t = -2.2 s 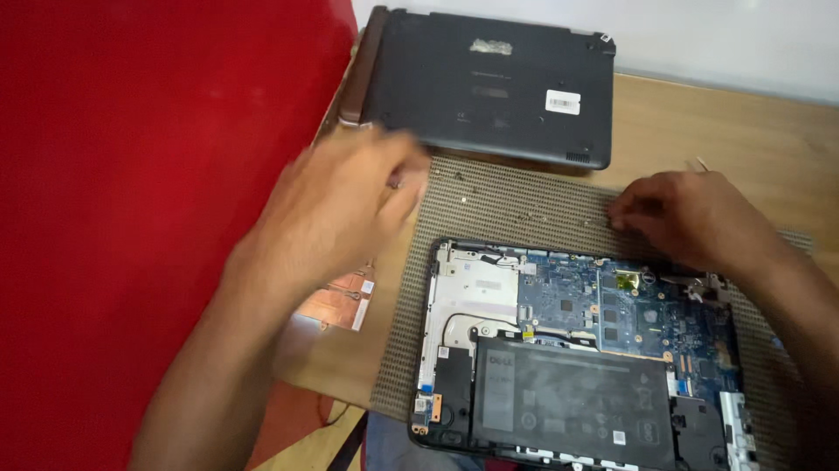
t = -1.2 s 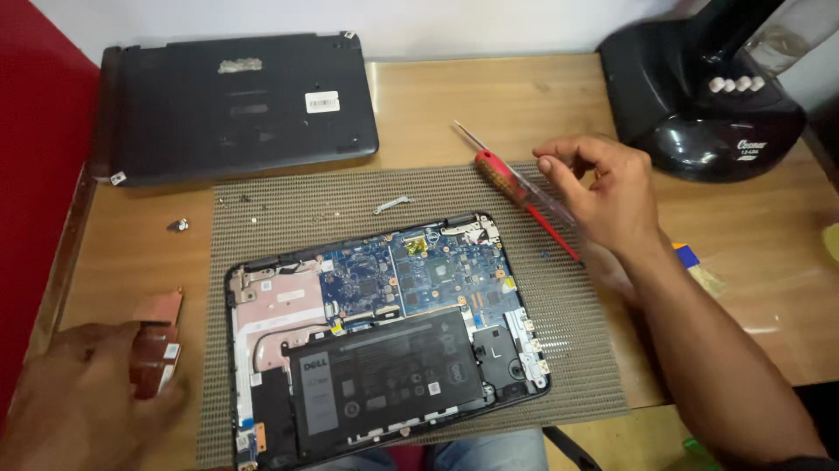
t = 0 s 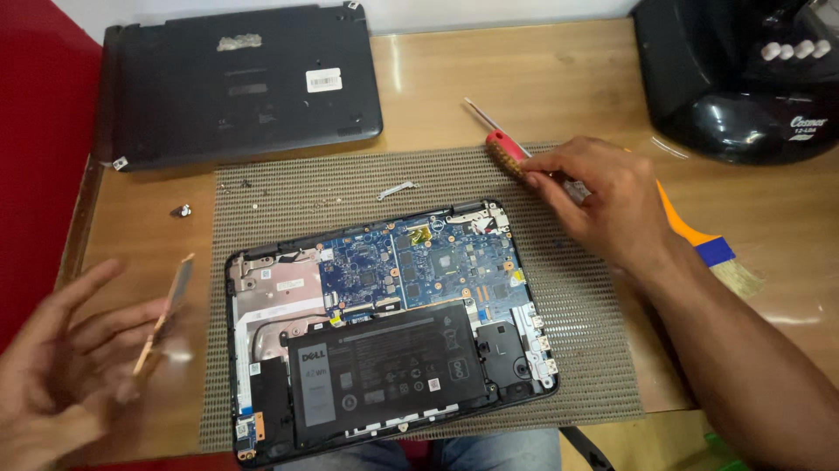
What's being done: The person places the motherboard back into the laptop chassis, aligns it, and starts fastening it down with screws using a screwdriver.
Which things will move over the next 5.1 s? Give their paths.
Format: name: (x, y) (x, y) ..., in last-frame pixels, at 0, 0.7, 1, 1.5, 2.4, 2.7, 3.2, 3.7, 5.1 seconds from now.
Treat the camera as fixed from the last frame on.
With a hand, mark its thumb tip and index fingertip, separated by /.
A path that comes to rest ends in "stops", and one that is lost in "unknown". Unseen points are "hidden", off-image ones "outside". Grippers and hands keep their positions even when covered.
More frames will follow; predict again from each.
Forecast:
copper heat sink plate: (165, 317) (427, 246) (419, 250) (443, 254) (447, 252) (445, 264) (447, 265) (444, 263) (436, 262)
left hand: (127, 412)/(117, 271) (409, 304)/(435, 191) (408, 304)/(433, 202) (427, 309)/(465, 213) (425, 305)/(460, 200) (428, 319)/(465, 222) (429, 323)/(462, 233) (428, 322)/(459, 249) (405, 298)/(428, 249)
right hand: (531, 183)/(525, 173) (516, 251)/(468, 232) (498, 262)/(467, 244) (545, 208)/(504, 198) (534, 218)/(499, 211) (511, 246)/(483, 245) (502, 262)/(486, 253) (496, 273)/(484, 255) (501, 269)/(486, 240)

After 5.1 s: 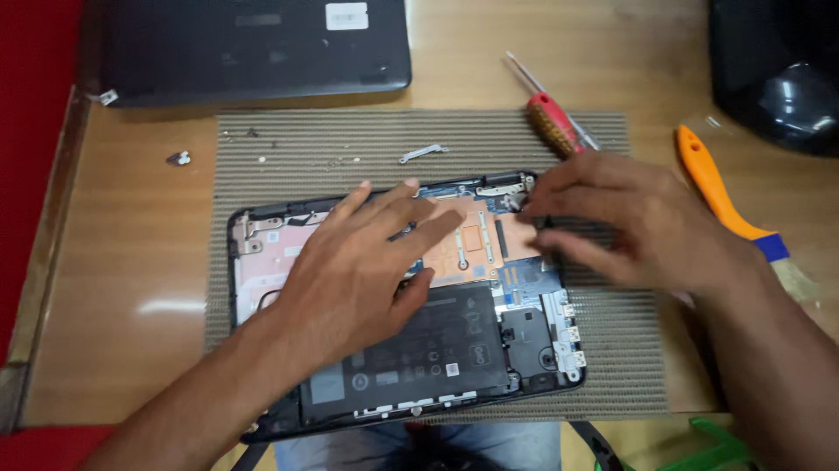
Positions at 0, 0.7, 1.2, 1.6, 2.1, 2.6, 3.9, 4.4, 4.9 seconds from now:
red screwdriver with brown grip: (564, 135) (564, 135) (564, 135) (564, 135) (564, 135) (564, 135) (564, 135) (577, 149) (566, 147)
left hand: (429, 275)/(459, 223) (439, 280)/(455, 247) (439, 283)/(453, 244) (444, 287)/(457, 243) (444, 291)/(455, 244) (442, 290)/(456, 244) (448, 289)/(446, 231) (438, 288)/(449, 251) (449, 297)/(445, 241)
right hand: (542, 252)/(526, 219) (532, 262)/(523, 233) (533, 267)/(520, 234) (535, 272)/(523, 232) (537, 258)/(525, 225) (538, 262)/(524, 226) (763, 62)/(756, 56) (607, 209)/(617, 204) (602, 207)/(620, 208)

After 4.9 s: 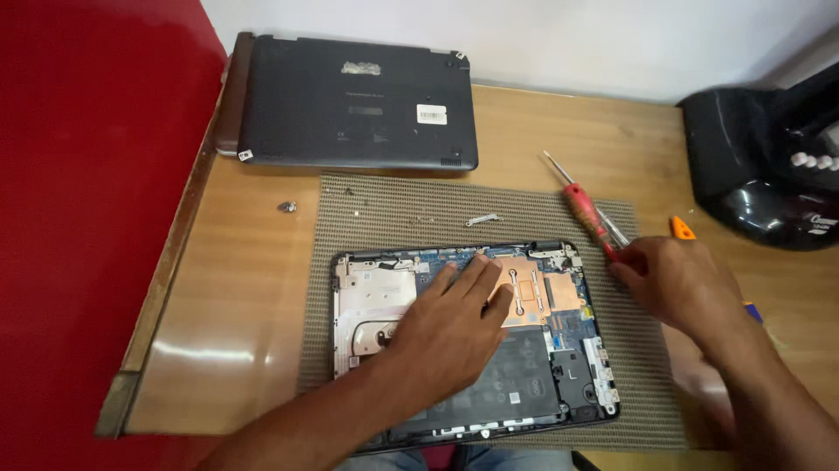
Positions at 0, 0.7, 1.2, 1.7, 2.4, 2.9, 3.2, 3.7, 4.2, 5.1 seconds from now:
red screwdriver with brown grip: (595, 228) (495, 166) (481, 168) (478, 166) (655, 209) (680, 232) (674, 240) (670, 243) (674, 245) (657, 253)
tiny metal screw: hidden (417, 218) (417, 218) (414, 220) (528, 250) (545, 263) (542, 271) (541, 269) (542, 270) (533, 295)
left hand: (507, 340)/(507, 293) (505, 341)/(506, 296) (503, 343)/(506, 297) (505, 342)/(506, 297) (501, 347)/(500, 306) (517, 336)/(527, 289) (510, 334)/(526, 295) (519, 335)/(527, 294) (522, 337)/(531, 274) (518, 327)/(530, 268)
right hand: (618, 276)/(631, 278) (454, 203)/(454, 200) (446, 207)/(445, 208) (445, 204)/(445, 204) (593, 239)/(586, 238) (602, 258)/(593, 253) (597, 270)/(591, 262) (593, 273)/(586, 265) (596, 273)/(588, 265) (585, 292)/(583, 280)

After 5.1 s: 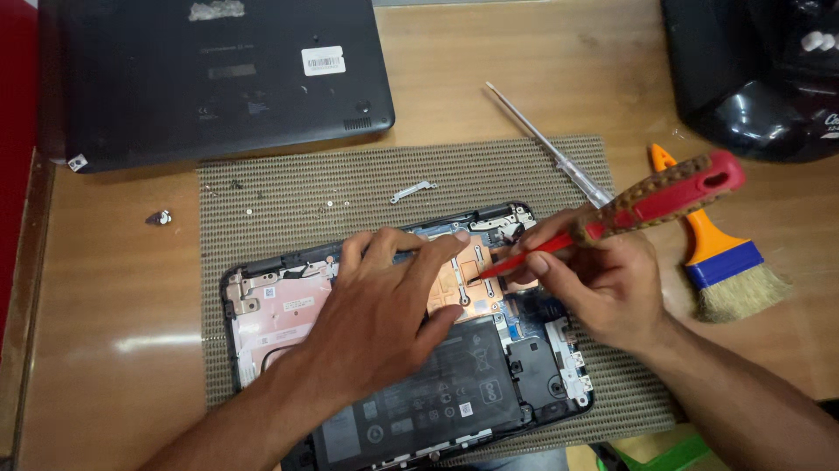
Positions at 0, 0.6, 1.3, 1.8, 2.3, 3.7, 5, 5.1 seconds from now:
red screwdriver with brown grip: (608, 222) (591, 241) (609, 243) (613, 251) (615, 258) (617, 257) (580, 273) (567, 264)
tiny metal screw: (468, 283) (465, 299) (461, 294) (457, 294) (456, 294) (461, 297) hidden hidden
left hand: (460, 319)/(466, 245) (462, 323)/(465, 256) (462, 318)/(455, 303) (454, 299)/(462, 295) (453, 296)/(466, 290) (450, 312)/(458, 293) (459, 303)/(464, 299) (462, 307)/(471, 295)
right hand: (534, 268)/(531, 252) (514, 289)/(509, 274) (530, 280)/(529, 270) (531, 286)/(534, 273) (525, 289)/(528, 279) (517, 286)/(525, 284) (487, 317)/(484, 300) (477, 314)/(482, 292)

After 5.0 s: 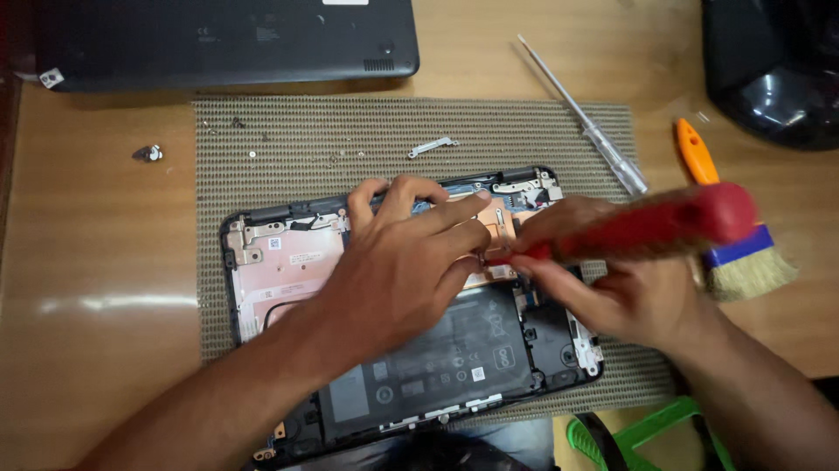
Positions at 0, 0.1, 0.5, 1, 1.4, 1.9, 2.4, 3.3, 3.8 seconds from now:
red screwdriver with brown grip: (623, 234) (608, 225) (568, 204) (565, 257) (556, 266) (557, 270) (550, 266) (548, 263) (574, 252)
left hand: (480, 264)/(484, 260) (483, 268)/(492, 257) (498, 273)/(508, 244) (486, 276)/(484, 259) (474, 278)/(479, 251) (473, 277)/(480, 253) (471, 285)/(475, 201) (472, 279)/(471, 203) (480, 279)/(465, 197)
right hand: (517, 277)/(513, 260) (505, 274)/(511, 252) (490, 262)/(513, 244) (554, 290)/(576, 186) (554, 307)/(526, 222) (562, 305)/(564, 247) (558, 300)/(561, 237) (545, 315)/(563, 232) (614, 307)/(569, 226)

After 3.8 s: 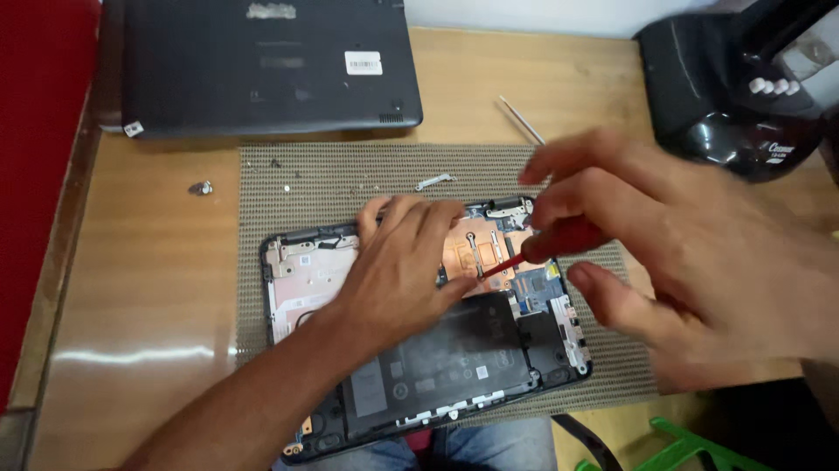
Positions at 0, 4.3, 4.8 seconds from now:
red screwdriver with brown grip: (551, 245) (534, 322) (565, 293)
tiny metal screw: (480, 277) (489, 326) (488, 306)
left hand: (480, 291)/(465, 222) (467, 240)/(436, 204) (463, 273)/(461, 222)
right hand: (581, 280)/(546, 228) (650, 330)/(611, 308) (622, 279)/(578, 263)

